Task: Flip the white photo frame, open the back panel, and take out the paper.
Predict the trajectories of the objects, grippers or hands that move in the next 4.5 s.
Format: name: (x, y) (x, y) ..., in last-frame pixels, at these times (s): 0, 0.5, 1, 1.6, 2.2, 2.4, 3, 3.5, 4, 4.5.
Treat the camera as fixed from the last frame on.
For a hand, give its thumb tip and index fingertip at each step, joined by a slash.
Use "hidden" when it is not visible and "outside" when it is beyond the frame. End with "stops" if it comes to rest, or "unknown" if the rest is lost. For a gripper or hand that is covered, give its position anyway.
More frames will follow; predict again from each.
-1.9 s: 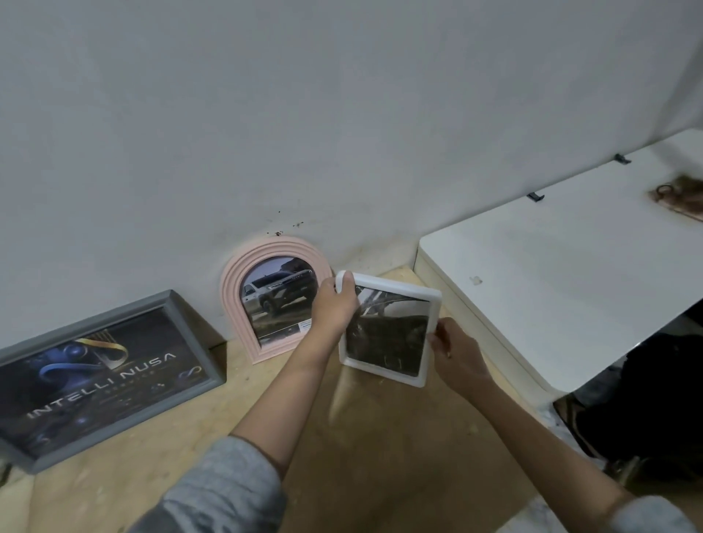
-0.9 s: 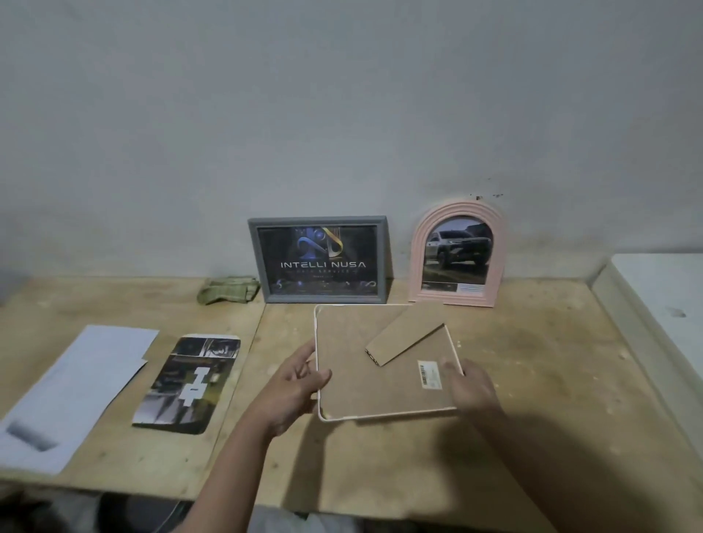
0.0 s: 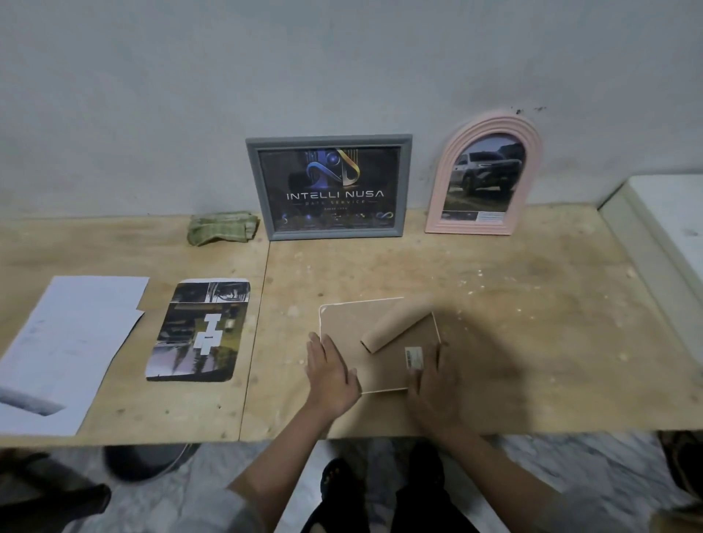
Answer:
left hand: (353, 368)/(321, 336) (344, 337)/(332, 324) (335, 316)/(332, 315) (336, 315)/(322, 310) (353, 327)/(341, 317) (341, 318)/(330, 309) (344, 320)/(329, 304) (323, 297)/(317, 297) (320, 308)/(321, 305) (317, 294)/(321, 291)
right hand: (413, 373)/(429, 355) (391, 385)/(429, 349) (385, 386)/(431, 344) (386, 385)/(433, 339) (382, 380)/(431, 336) (381, 381)/(432, 335) (382, 381)/(432, 333) (381, 385)/(439, 330) (379, 391)/(438, 322) (390, 380)/(439, 308)

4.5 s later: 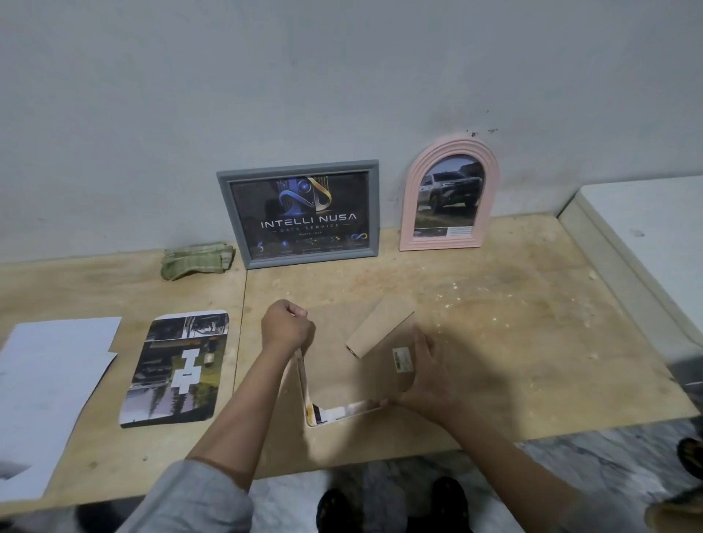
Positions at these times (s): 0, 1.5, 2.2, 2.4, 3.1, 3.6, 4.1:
brown back panel with stand: (361, 352) (527, 365) (518, 355) stops
photo paper with white-patched back: (341, 410) (341, 410) (362, 366) (361, 366) (364, 368) (365, 367) (368, 360)
left hand: (299, 318)/(303, 315) (474, 364)/(451, 350) (328, 354)/(310, 333) (321, 354)/(304, 335) (321, 349)/(297, 336) (319, 348)/(301, 343) (319, 362)/(317, 364)
right hand: (378, 399)/(420, 321) (506, 381)/(516, 333) (386, 367)/(386, 316) (386, 375)/(386, 316) (392, 377)/(393, 315) (394, 377)/(394, 317) (393, 356)/(403, 311)

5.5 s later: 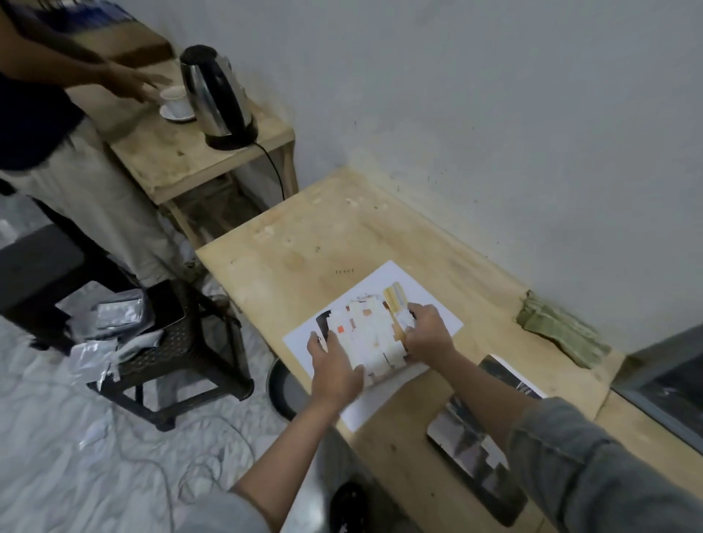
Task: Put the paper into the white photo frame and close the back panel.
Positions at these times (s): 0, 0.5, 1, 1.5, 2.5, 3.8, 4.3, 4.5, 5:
dark car brochure paper: (483, 442) (483, 442) (477, 427) (488, 431) outside outside outside stops
left hand: (361, 365)/(332, 334) (365, 373)/(339, 340) (453, 432)/(416, 418) (474, 456)/(443, 430) outside outside outside outside outside
right hand: (405, 328)/(406, 324) (398, 335)/(409, 308) (487, 389)/(497, 360) (527, 440)/(535, 390) outside outside outside outside outside

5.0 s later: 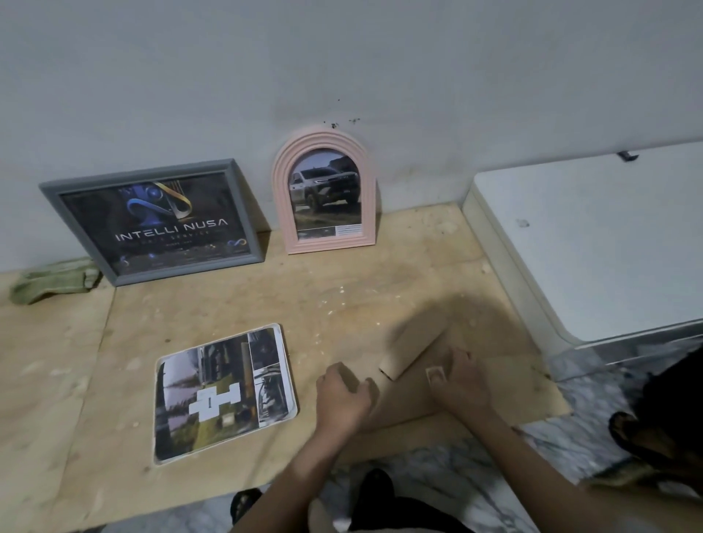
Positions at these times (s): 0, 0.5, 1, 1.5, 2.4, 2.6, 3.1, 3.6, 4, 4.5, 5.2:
white photo frame: (224, 391) (224, 391) (224, 391) (224, 391) (238, 381) stops
brown back panel with stand: (400, 369) (360, 363) (230, 386) (212, 388) (213, 384) (217, 382) stops
left hand: (367, 379)/(348, 372) (321, 379)/(314, 373) (201, 405)/(179, 398) (182, 418)/(156, 392) (155, 430)/(158, 393) (160, 433)/(163, 385) (158, 433)/(167, 369) (162, 430)/(170, 375) (173, 416)/(171, 354) (176, 412)/(174, 355) (174, 408)/(164, 367)
right hand: (431, 371)/(450, 354) (395, 357)/(417, 346) (263, 387)/(291, 357) (243, 391)/(269, 359) (270, 409)/(271, 352) (276, 410)/(275, 347) (282, 407)/(273, 334) (282, 397)/(279, 327) (280, 398)/(257, 326) (283, 396)/(259, 333) (287, 402)/(265, 333)

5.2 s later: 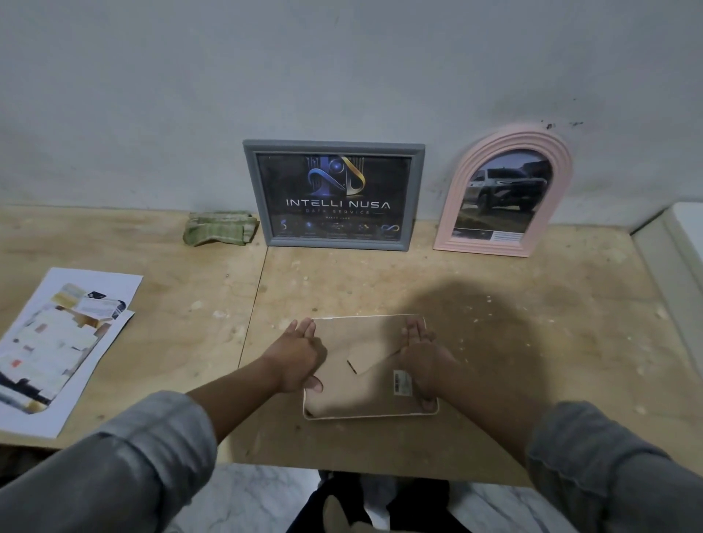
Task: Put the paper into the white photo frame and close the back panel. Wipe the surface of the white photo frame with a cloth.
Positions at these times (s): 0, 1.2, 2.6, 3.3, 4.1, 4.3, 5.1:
white photo frame: (369, 367) (369, 367) (366, 370) (350, 299) (271, 271) (238, 295) (67, 266)
brown back panel with stand: (369, 367) (369, 367) (366, 370) (350, 293) hidden hidden hidden
dark car brochure paper: hidden hidden hidden hidden (269, 272) (237, 296) (65, 265)
left hand: (324, 380)/(312, 336) (326, 381)/(369, 323) (325, 374)/(308, 376) (289, 277)/(292, 286) (232, 343)/(239, 347) (210, 367)/(218, 366) (7, 293)/(21, 304)
right hand: (429, 403)/(408, 328) (420, 403)/(403, 314) (407, 396)/(418, 365) (381, 336)/(383, 311) (344, 259)/(324, 283) (309, 272)/(297, 303) (218, 251)/(220, 239)

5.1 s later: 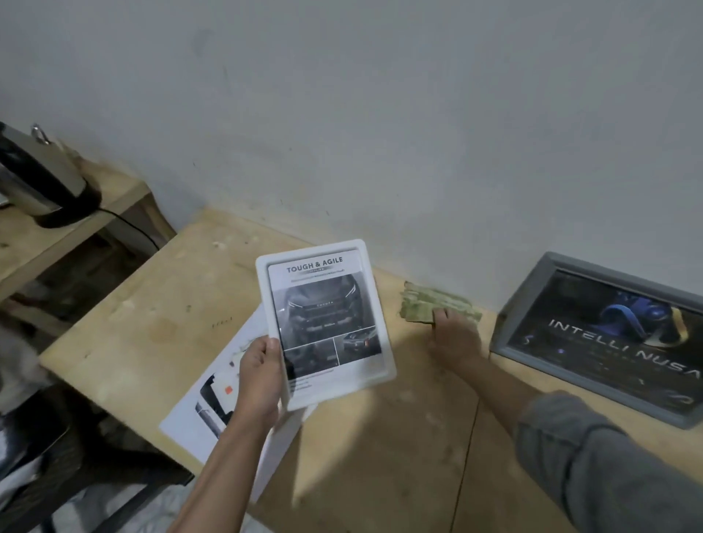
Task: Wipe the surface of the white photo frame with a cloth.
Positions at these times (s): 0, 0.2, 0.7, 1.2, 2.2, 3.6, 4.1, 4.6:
white photo frame: (325, 324) (326, 317) (348, 325) (537, 436) outside outside outside outside
dark car brochure paper: (325, 324) (326, 317) (348, 325) (537, 436) outside outside outside outside
green cloth: (437, 304) (429, 299) (440, 294) (559, 324) outside outside outside outside
left hand: (273, 337)/(282, 355) (273, 327)/(286, 342) (295, 324)/(299, 343) (452, 401)/(464, 444) (647, 506)/outside (676, 487)/outside (672, 472)/(640, 493) (690, 503)/outside
right hand: (437, 337)/(437, 321) (440, 316)/(434, 302) (446, 284)/(442, 290) (600, 371)/(591, 325) outside outside outside outside

